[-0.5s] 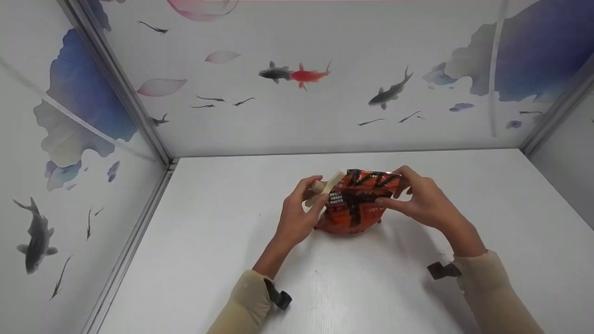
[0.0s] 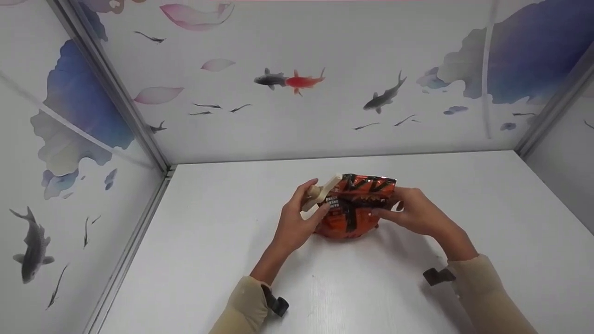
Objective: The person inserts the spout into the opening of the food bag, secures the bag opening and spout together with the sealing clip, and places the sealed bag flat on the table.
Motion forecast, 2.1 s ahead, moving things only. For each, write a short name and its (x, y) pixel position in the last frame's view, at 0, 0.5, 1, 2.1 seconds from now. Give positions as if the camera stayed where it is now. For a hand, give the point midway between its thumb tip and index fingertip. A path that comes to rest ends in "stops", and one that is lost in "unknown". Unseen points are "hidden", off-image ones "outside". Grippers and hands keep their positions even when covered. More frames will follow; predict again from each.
orange and black snack bag: (354, 206) (352, 206) (351, 206) (349, 220)

